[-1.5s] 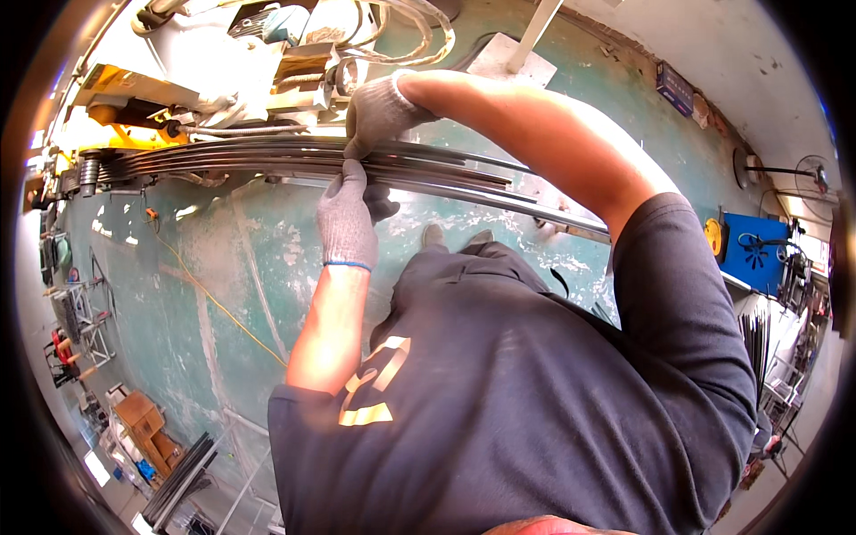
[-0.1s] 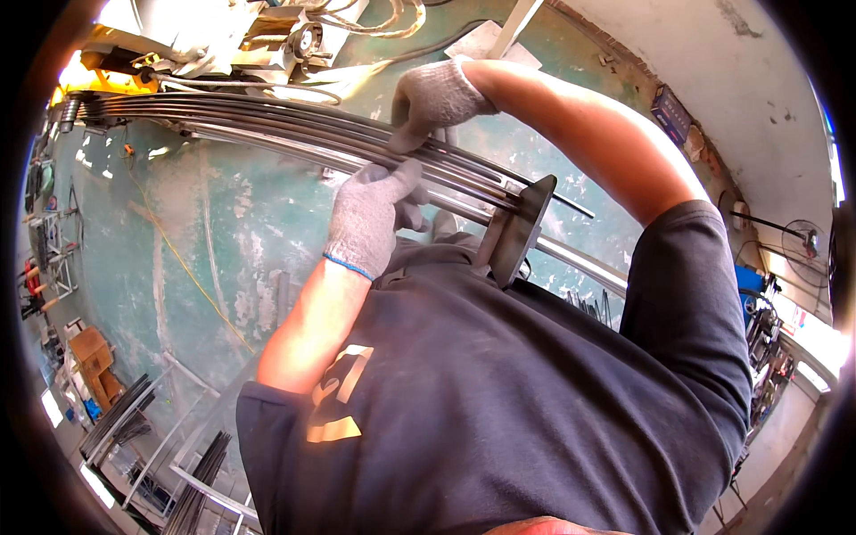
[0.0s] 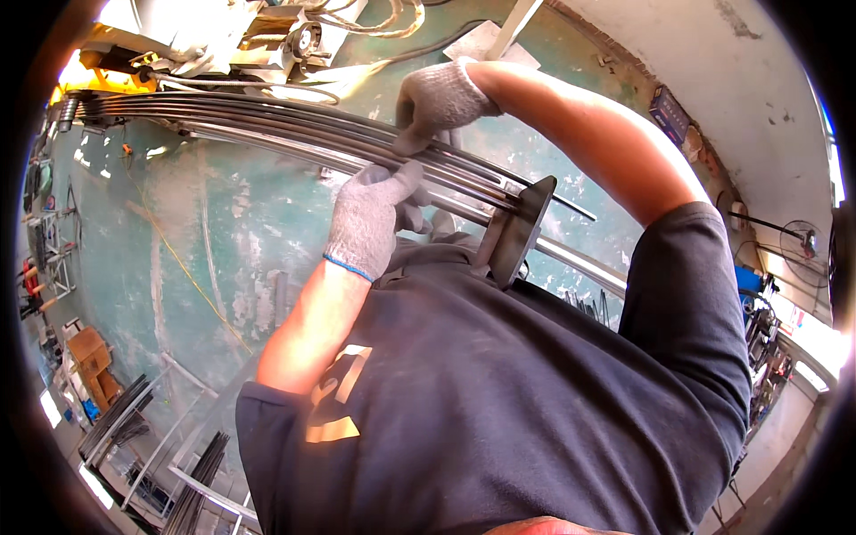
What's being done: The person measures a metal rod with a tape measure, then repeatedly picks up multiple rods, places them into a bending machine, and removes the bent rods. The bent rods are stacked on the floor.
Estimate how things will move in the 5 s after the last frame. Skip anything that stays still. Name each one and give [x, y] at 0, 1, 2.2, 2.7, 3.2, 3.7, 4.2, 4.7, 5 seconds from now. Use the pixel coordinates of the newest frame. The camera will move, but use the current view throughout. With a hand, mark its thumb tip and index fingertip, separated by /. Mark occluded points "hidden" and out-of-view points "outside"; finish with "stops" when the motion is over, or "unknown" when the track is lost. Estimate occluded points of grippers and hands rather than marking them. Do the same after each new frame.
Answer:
bundle of dark metal rods: [288, 124] [284, 123] [289, 128] [299, 129] [310, 129] [311, 134] [309, 135] [274, 129] [191, 30]
left hand: [412, 162]/[407, 186] [395, 164]/[397, 179] [423, 175]/[418, 191] [455, 186]/[450, 206] [456, 199]/[461, 219] [449, 190]/[455, 211] [454, 207]/[450, 223] [433, 209]/[438, 225] [395, 209]/[399, 224]
right hand: [407, 154]/[416, 145] [335, 129]/[354, 125] [372, 159]/[379, 154] [377, 170]/[381, 161] [398, 179]/[400, 173] [421, 188]/[446, 175] [432, 200]/[441, 191] [468, 211]/[460, 193] [496, 173]/[496, 156]

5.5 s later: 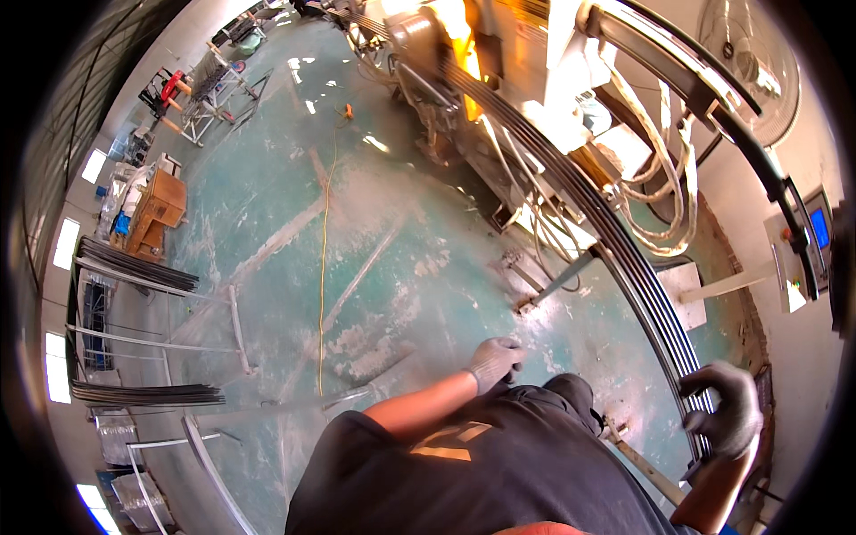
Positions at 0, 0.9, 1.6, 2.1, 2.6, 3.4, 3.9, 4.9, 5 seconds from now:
left hand: [526, 350]/[525, 356] [338, 209]/[342, 213] [310, 142]/[313, 144] [316, 102]/[316, 106] [323, 83]/[323, 84] [322, 89]/[320, 93] [326, 79]/[328, 82] [323, 85]/[322, 88] [323, 89]/[324, 92]
right hand: [676, 430]/[685, 383] [384, 148]/[394, 152] [397, 178]/[403, 191] [370, 102]/[375, 108] [330, 159]/[324, 167] [358, 122]/[364, 131] [338, 135]/[340, 145] [335, 128]/[338, 136] [329, 142]/[327, 150]

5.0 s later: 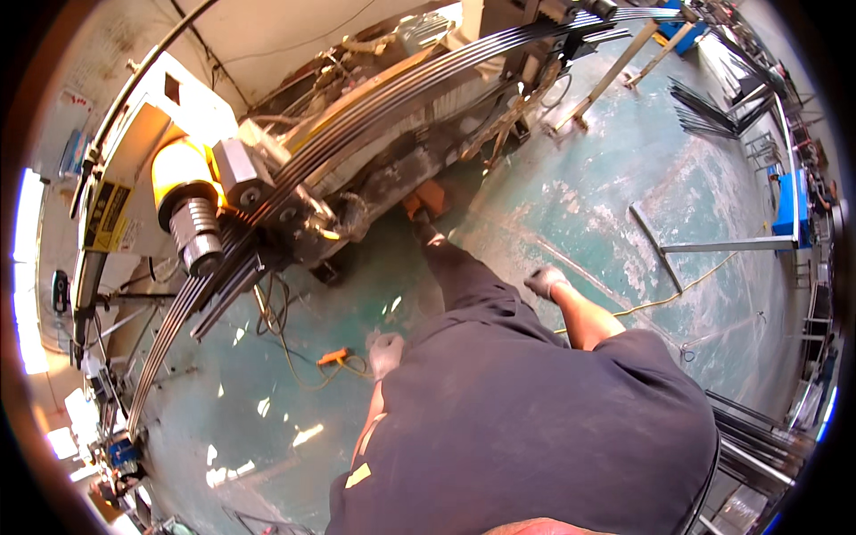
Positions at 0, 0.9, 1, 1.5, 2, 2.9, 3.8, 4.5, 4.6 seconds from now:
left hand: [396, 337]/[397, 338] [421, 309]/[419, 306] [409, 313]/[409, 310] [386, 335]/[389, 336] [385, 329]/[387, 329] [390, 295]/[391, 298] [172, 332]/[179, 330] unknown
right hand: [526, 281]/[534, 286] [538, 255]/[541, 258] [543, 267]/[547, 273] [516, 275]/[522, 277] [482, 236]/[487, 233] [501, 222]/[503, 225] [477, 28]/[457, 26] [460, 27]/[461, 34] [460, 28]/[460, 34]

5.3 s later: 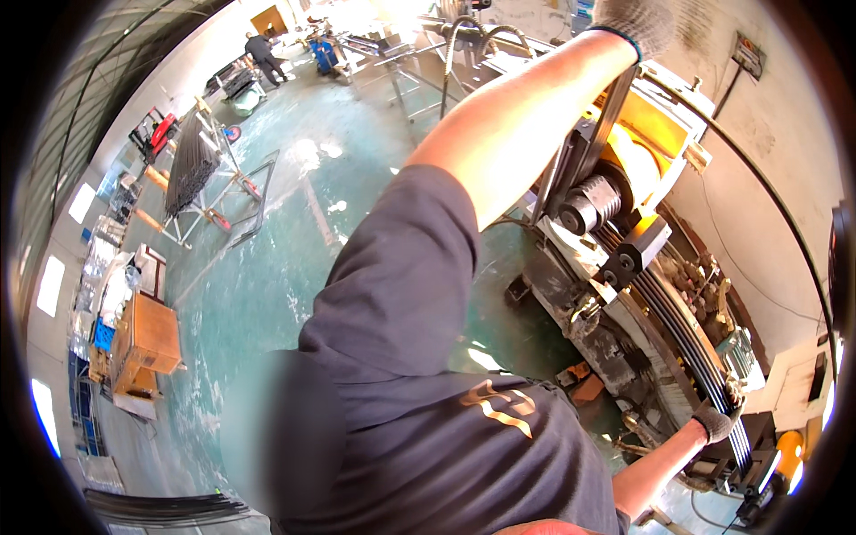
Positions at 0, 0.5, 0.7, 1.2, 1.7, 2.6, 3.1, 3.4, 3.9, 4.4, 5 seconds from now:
bundle of dark metal rods: [679, 334] [675, 326] [684, 333] [675, 351] [682, 369] [655, 369] [575, 497] outside outside hidden hidden
left hand: outside/[677, 5] outside/[661, 2] [663, 14]/[651, 16] [593, 10]/[583, 3] [589, 9]/[583, 5] outside [647, 135]/[649, 149] [730, 375]/[736, 382] unknown
right hand: [739, 402]/[739, 391] [737, 397]/[740, 386] [733, 399]/[732, 391] [726, 396]/[727, 397] [723, 400]/[725, 396] [724, 439]/[723, 428] outside outside unknown

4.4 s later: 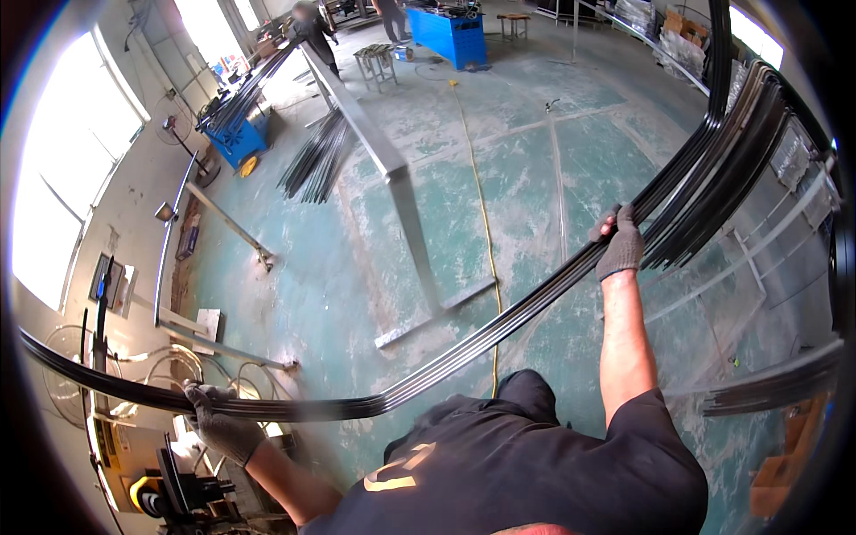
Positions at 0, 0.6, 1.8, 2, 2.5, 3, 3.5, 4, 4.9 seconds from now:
bundle of dark metal rods: [508, 322] [591, 78] [557, 39] [533, 32] [454, 13] [384, 14] [336, 34] [311, 57] [317, 54]
left hand: [186, 387]/[200, 391] [387, 104]/[384, 110] [475, 91]/[476, 92] [464, 95]/[465, 95] [406, 97]/[407, 97] [362, 107]/[363, 105] [335, 120]/[335, 120] [329, 93]/[327, 98] [347, 84]/[347, 89]
right hand: [628, 203]/[616, 213] [643, 90]/[637, 93] [605, 16]/[605, 21] [570, 3]/[571, 9] outside outside/[382, 3] [321, 26]/[324, 29] [320, 71]/[322, 72] [341, 86]/[342, 85]

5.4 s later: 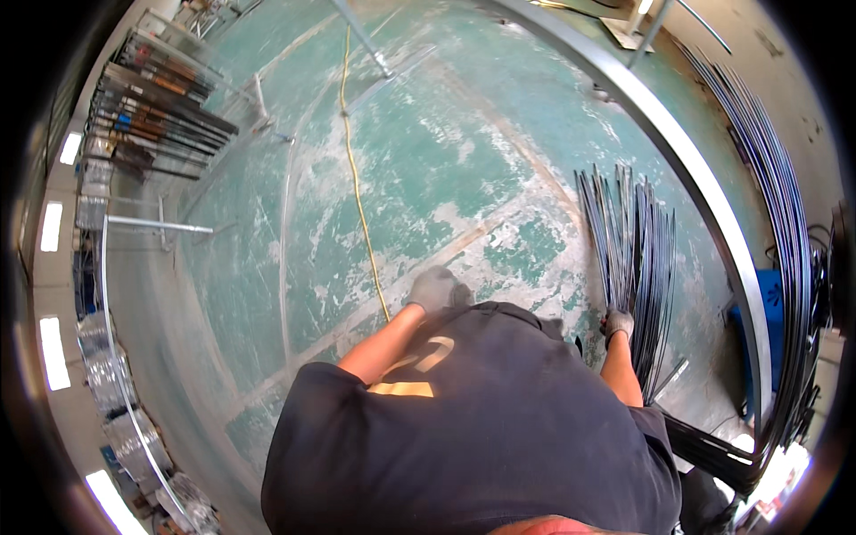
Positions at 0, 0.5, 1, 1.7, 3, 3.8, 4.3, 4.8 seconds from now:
left hand: [450, 285]/[448, 278] [382, 241]/[380, 239] [299, 147]/[302, 151] [263, 88]/[266, 91] [258, 6]/[260, 8] outside outside outside
right hand: [609, 304]/[610, 309] [519, 241]/[523, 250] [403, 68]/[410, 71] [355, 70]/[360, 72] outside outside outside outside

